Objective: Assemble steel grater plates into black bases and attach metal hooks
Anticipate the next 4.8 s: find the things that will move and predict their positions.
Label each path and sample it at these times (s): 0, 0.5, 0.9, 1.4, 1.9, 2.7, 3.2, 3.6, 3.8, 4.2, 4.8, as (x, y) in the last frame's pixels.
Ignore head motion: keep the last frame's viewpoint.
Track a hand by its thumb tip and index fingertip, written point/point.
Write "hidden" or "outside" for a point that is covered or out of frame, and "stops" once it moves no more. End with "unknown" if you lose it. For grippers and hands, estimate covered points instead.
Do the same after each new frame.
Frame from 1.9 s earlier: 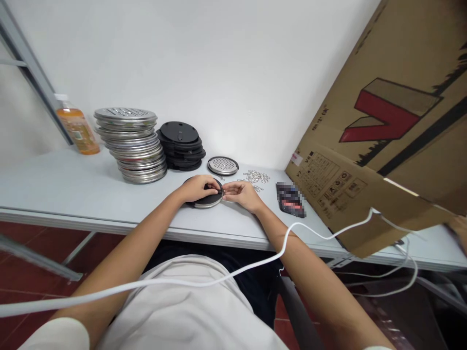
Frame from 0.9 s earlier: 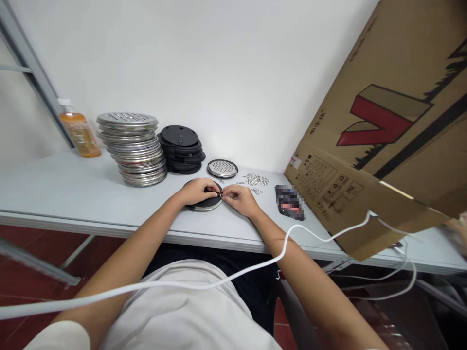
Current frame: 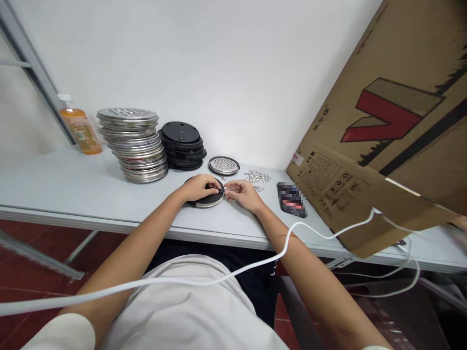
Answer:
small metal hook: (225, 191) (224, 192) (223, 192) (223, 194) (223, 197) (219, 204) stops
left hand: (219, 191)/(222, 191) (219, 192)/(222, 191) (219, 192)/(222, 192) (217, 191)/(219, 191) (225, 200)/(218, 196) (218, 207)/(218, 200) (217, 204)/(219, 201) (217, 208)/(219, 201) stops
right hand: (225, 193)/(224, 188) (223, 194)/(227, 194) (221, 193)/(226, 192) (223, 191)/(225, 190) (224, 194)/(226, 194) (224, 203)/(220, 205) (223, 203)/(220, 205) (224, 202)/(222, 203) (222, 202)/(224, 203) (221, 201)/(221, 202) (220, 203)/(220, 205)

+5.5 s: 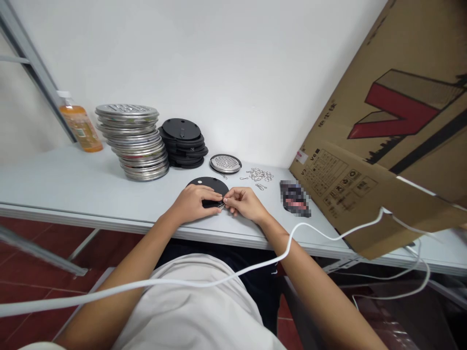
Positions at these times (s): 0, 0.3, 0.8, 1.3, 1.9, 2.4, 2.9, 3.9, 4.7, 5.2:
right hand: (222, 200)/(225, 201) (224, 202)/(223, 201) (230, 206)/(220, 201) (227, 205)/(221, 205) (227, 207)/(223, 208) (228, 207)/(222, 209) (225, 206)/(222, 209) (223, 206)/(222, 207) stops

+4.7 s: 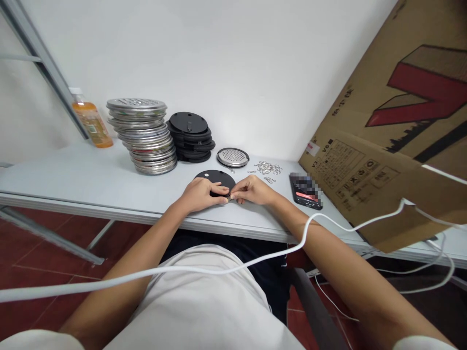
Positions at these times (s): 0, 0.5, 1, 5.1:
left hand: (228, 202)/(231, 194) (227, 201)/(231, 194) (227, 198)/(231, 192) (216, 185)/(214, 174)
right hand: (230, 198)/(230, 198) (230, 197)/(231, 198) (231, 195)/(232, 197) (424, 265)/(422, 272)

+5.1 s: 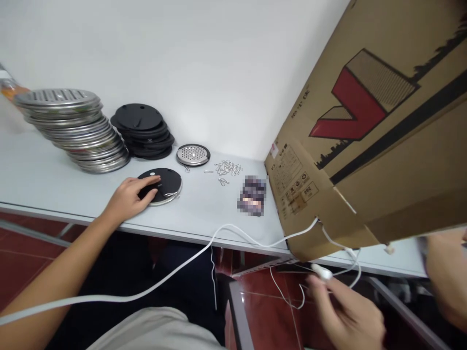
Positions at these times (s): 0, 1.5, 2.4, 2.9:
round steel grater plate with black base: (160, 186) (160, 186) (160, 186) (158, 199)
white charger plug: (321, 272) (276, 241) (260, 221) (260, 221)
left hand: (155, 190)/(159, 177) (152, 179)/(154, 170) (146, 189)/(153, 173) (142, 214)/(151, 185)
right hand: (315, 277)/(317, 281) (274, 237)/(277, 248) (243, 256)/(248, 270) (191, 209)/(187, 200)

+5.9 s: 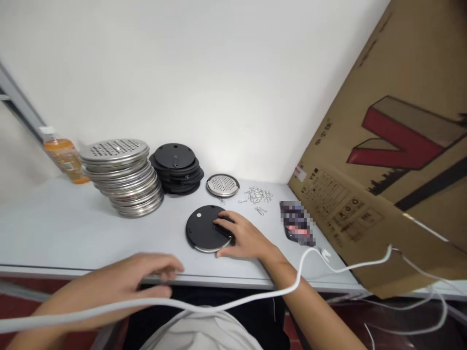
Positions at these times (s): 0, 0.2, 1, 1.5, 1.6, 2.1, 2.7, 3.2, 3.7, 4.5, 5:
round steel grater plate with black base: (209, 228) (212, 222) (219, 203) (222, 212) (226, 202) (224, 188) (219, 181) (218, 182) (224, 186) (224, 178) (225, 178)
right hand: (218, 256)/(215, 220) (221, 246)/(217, 215) (233, 195)/(230, 191) (234, 200)/(231, 205) (242, 193)/(237, 194) (236, 195)/(237, 201) (236, 198)/(235, 195) (235, 200)/(235, 197) (236, 198)/(230, 201) (230, 175)/(227, 183) (227, 188)/(228, 194)

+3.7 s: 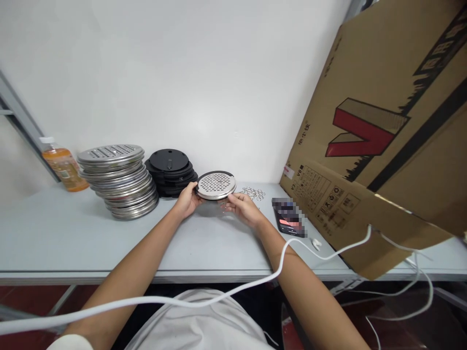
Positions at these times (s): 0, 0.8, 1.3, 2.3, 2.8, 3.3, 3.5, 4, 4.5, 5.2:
left hand: (198, 183)/(203, 184) (208, 195)/(205, 190) (207, 194)/(206, 187) (207, 194)/(204, 183) (207, 194)/(204, 181) (207, 196)/(204, 182) (207, 195)/(204, 182) (207, 193)/(204, 182) (206, 190)/(203, 180) (210, 194)/(204, 181)
right hand: (227, 195)/(222, 200) (222, 177)/(220, 185) (220, 190)/(221, 196) (225, 185)/(227, 191) (219, 194)/(219, 198) (224, 194)/(223, 196) (225, 190)/(224, 193) (224, 187)/(224, 187) stops

